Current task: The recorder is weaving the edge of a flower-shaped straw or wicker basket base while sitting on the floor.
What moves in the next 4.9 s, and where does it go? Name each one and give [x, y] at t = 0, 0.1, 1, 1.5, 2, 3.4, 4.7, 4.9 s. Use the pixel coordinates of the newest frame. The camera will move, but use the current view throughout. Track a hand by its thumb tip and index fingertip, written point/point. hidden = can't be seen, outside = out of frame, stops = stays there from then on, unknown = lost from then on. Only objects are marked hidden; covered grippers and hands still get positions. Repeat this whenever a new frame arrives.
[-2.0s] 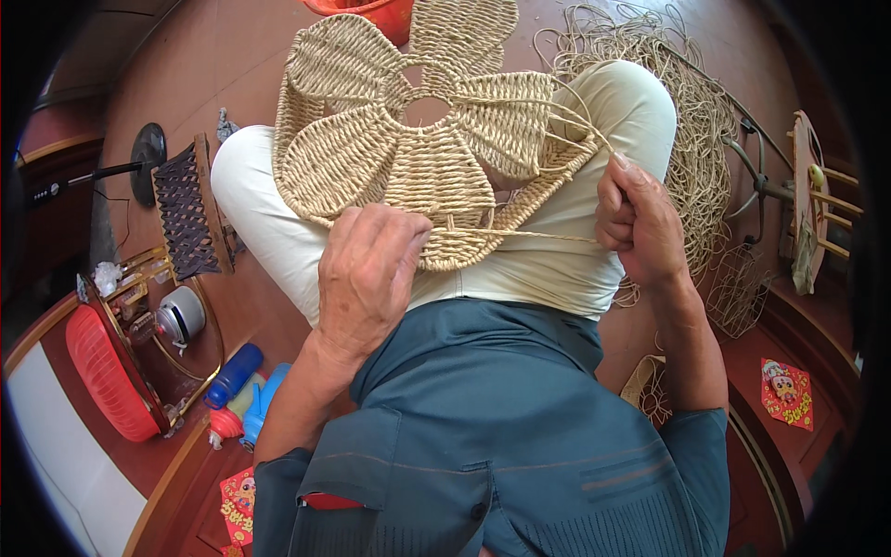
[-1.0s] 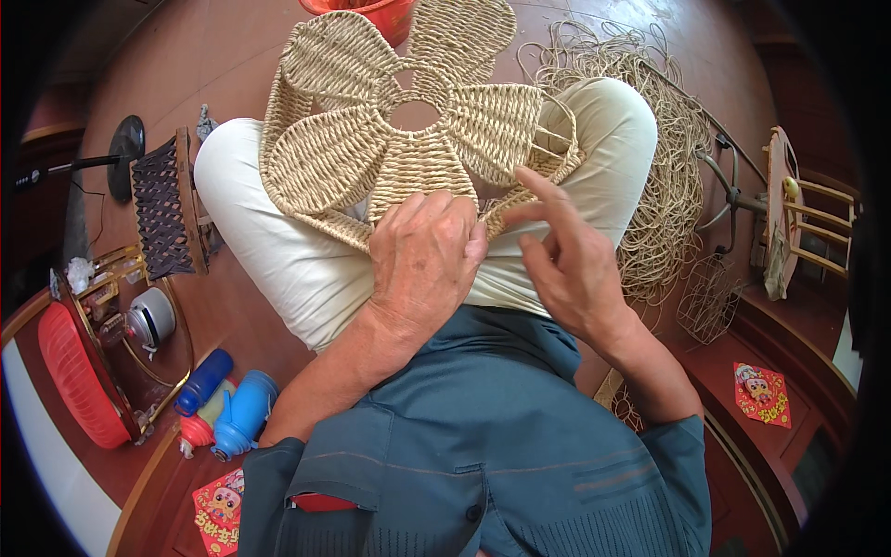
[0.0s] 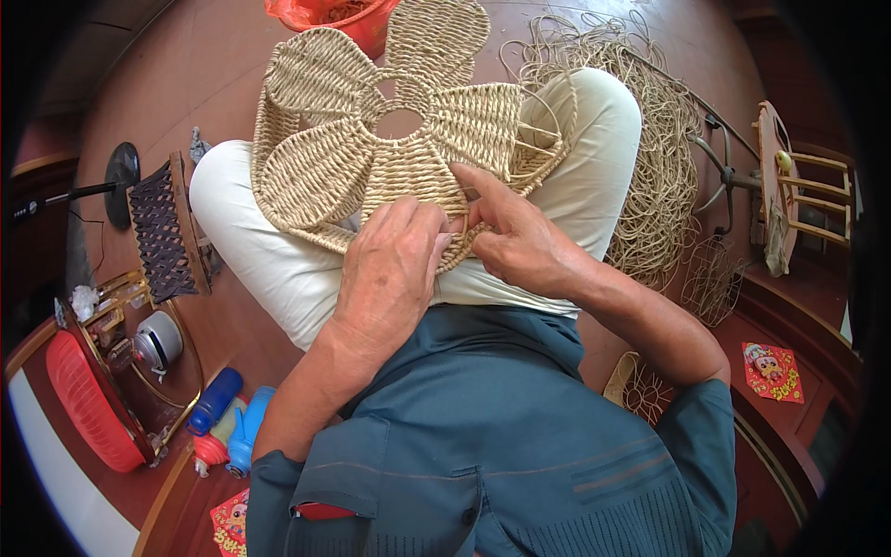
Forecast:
flower-shaped woven basket: [401, 128] [401, 126] [402, 130] [398, 133] [400, 133] [364, 137] [388, 134] [387, 133]
straw weaving strand: [557, 150] [563, 145] [400, 146] [440, 163] [527, 121] [363, 217] [460, 209] [460, 208]
left hand: [441, 241]/[439, 228] [440, 244]/[440, 230] [341, 125]/[354, 114] [386, 185]/[415, 197] [437, 248]/[452, 222] [287, 220]/[302, 248] [372, 245]/[367, 201] [377, 251]/[379, 195]
right hand: [476, 238]/[455, 159] [480, 240]/[461, 153] [479, 229]/[490, 218] [476, 228]/[480, 226] [479, 229]/[475, 232] [436, 221]/[442, 202] [496, 200]/[511, 199] [496, 200]/[509, 200]

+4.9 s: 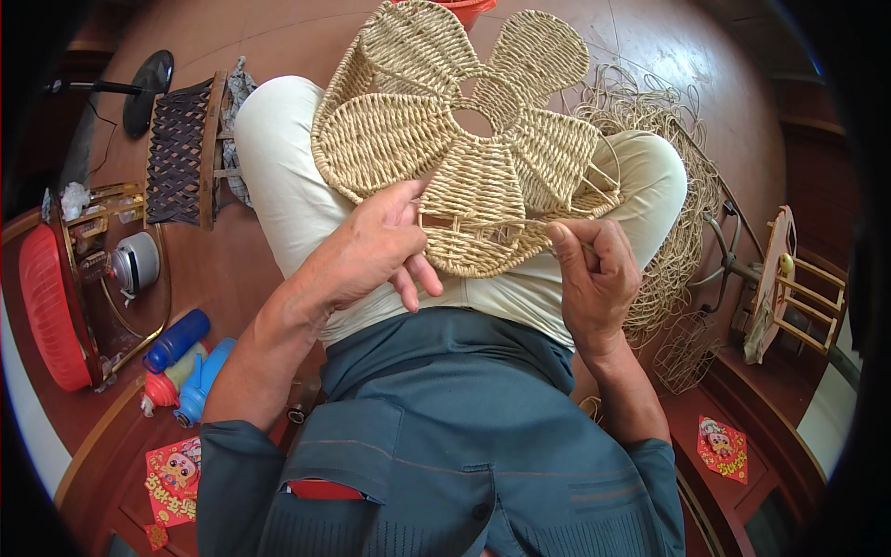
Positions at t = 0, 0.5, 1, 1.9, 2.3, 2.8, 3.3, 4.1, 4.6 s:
straw weaving strand: [515, 221] [508, 234] [475, 310] [442, 223] [328, 218] [320, 215] [313, 179] [403, 208] [432, 229]
left hand: [427, 238]/[433, 183] [426, 239]/[426, 183] [417, 237]/[433, 181] [378, 179]/[401, 189] [282, 157]/[306, 163] [270, 153]/[294, 155] [381, 237]/[392, 174] [383, 236]/[396, 178] [414, 239]/[415, 187]
right hand: [551, 225]/[561, 229] [532, 240]/[542, 244] [478, 242]/[478, 218] [504, 140]/[494, 147] [503, 226]/[504, 216] [421, 228]/[441, 234] [424, 224]/[438, 234] [422, 226]/[438, 234] [442, 236]/[448, 221]

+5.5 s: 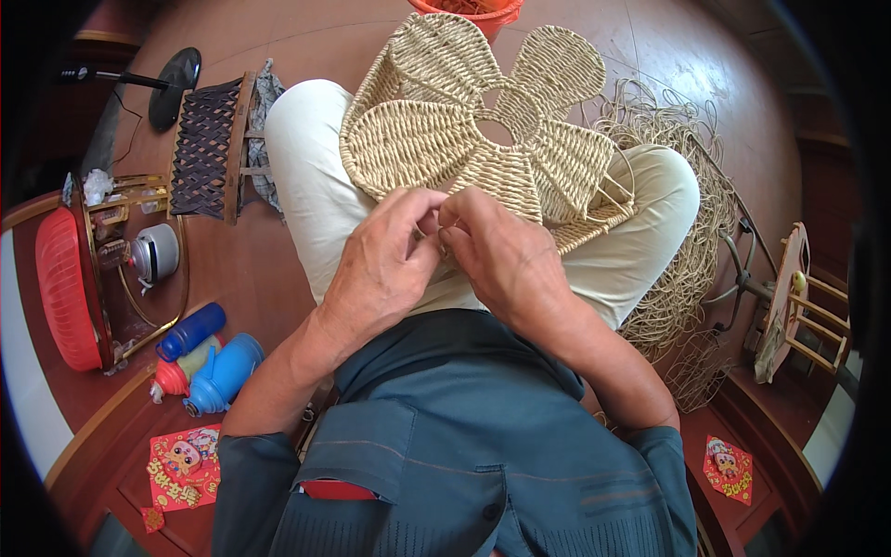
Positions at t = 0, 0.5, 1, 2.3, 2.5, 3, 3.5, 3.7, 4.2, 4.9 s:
straw weaving strand: [441, 240] [388, 174] [416, 210] [453, 225] [444, 226] [457, 199] [496, 248] [487, 214] [477, 230] [486, 232]
left hand: [424, 234]/[440, 196] [401, 200]/[396, 211] [414, 220]/[413, 191] [442, 209]/[451, 190] [425, 216]/[443, 186] [432, 215]/[457, 181] [457, 258]/[453, 259] [435, 230]/[440, 229] [437, 222]/[440, 215] [449, 226]/[449, 220]
right hand: [459, 236]/[462, 227] [453, 227]/[470, 229] [441, 221]/[461, 234] [465, 233]/[475, 225] [456, 236]/[471, 227] [450, 233]/[461, 218] [553, 228]/[545, 225] [552, 238]/[556, 220] [527, 254]/[508, 218] [527, 255]/[498, 227]

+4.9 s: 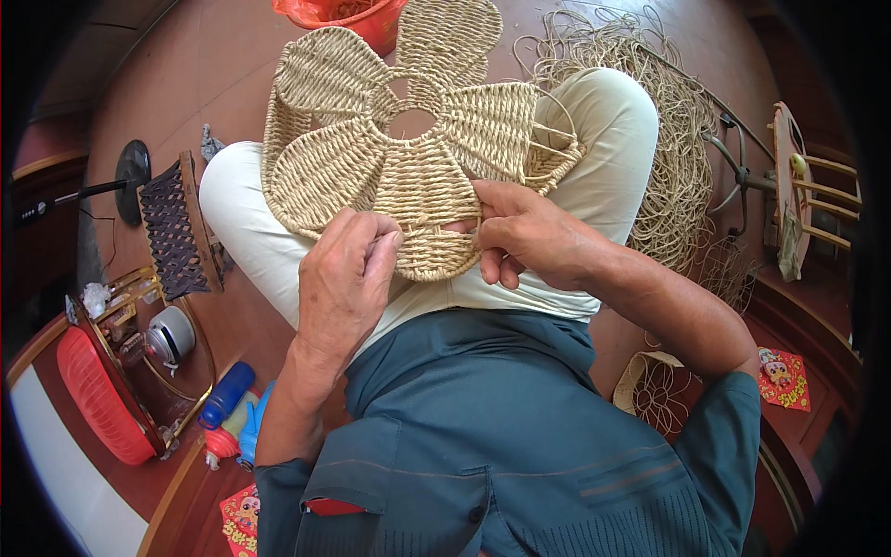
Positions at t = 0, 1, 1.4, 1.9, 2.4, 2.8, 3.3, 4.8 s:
straw weaving strand: [434, 228] [494, 228] [483, 194] [500, 211] [493, 206] [490, 212] [467, 233] [484, 200]
left hand: [390, 238]/[389, 232] [472, 209]/[476, 205] [390, 213]/[394, 205] [474, 232]/[466, 230] [489, 228]/[470, 235] [482, 231]/[467, 237] [457, 243]/[453, 230] [479, 180]/[470, 172]
right hand: [479, 239]/[445, 218] [466, 250]/[450, 211] [488, 209]/[488, 241] [524, 197]/[514, 226] [531, 218]/[526, 181] [510, 231]/[492, 184] [487, 229]/[469, 183] [492, 226]/[501, 211]

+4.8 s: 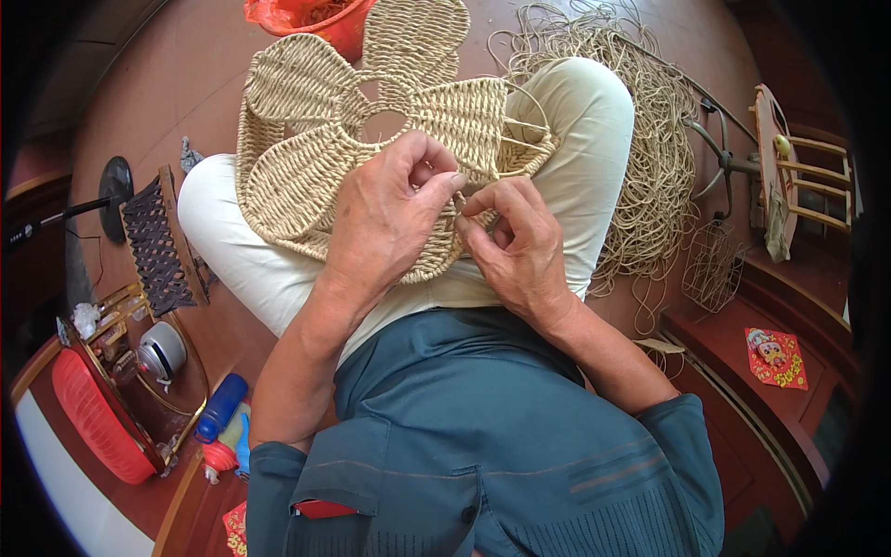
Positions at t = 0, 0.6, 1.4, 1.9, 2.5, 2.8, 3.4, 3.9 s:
straw weaving strand: [458, 199] [435, 219] [467, 205] [450, 217] [443, 218] [440, 218] [399, 230] [401, 228]
left hand: [452, 179]/[442, 172] [407, 226]/[403, 219] [411, 233]/[414, 223] [430, 237]/[435, 223] [445, 240]/[451, 225] [415, 227]/[421, 211] [345, 213]/[341, 203] [342, 226]/[343, 199]
right hand: [468, 224]/[476, 209] [464, 224]/[464, 216] [466, 219]/[470, 200] [472, 221]/[453, 176] [470, 226]/[446, 172] [466, 235]/[450, 177] [422, 238]/[419, 226] [449, 229]/[444, 223]

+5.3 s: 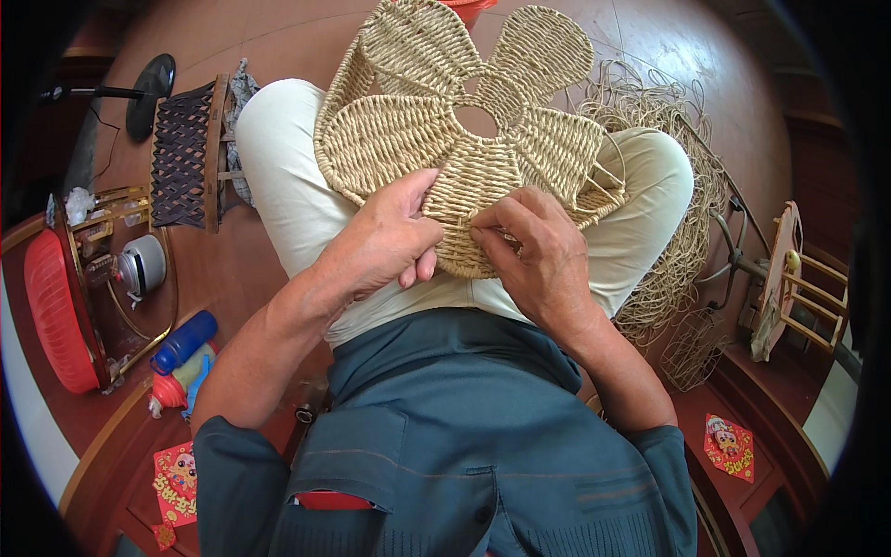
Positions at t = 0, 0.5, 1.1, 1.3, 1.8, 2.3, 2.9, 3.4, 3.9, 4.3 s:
flower-shaped woven basket: [475, 128] [476, 128] [476, 127] [474, 127] [476, 128] [480, 128] [480, 129] [474, 126] [456, 126] [438, 123]
straw weaving strand: [464, 223] [454, 225] [445, 221] [442, 220] [435, 217] [501, 220] [471, 225] hidden hidden hidden
left hand: [438, 233]/[443, 184] [435, 232]/[440, 174] [431, 236]/[437, 178] [432, 236]/[442, 181] [436, 232]/[433, 217] [453, 225]/[467, 221] [433, 223]/[438, 224] [398, 221]/[396, 216] [372, 218]/[370, 214] [320, 171]/[319, 174]
right hand: [483, 231]/[488, 226] [479, 231]/[477, 218] [460, 228]/[454, 213] [458, 224]/[455, 213] [449, 217]/[455, 211] [532, 227]/[531, 213] [511, 243]/[519, 233] [541, 246]/[550, 240] [652, 220]/[656, 213] [629, 196]/[635, 185]

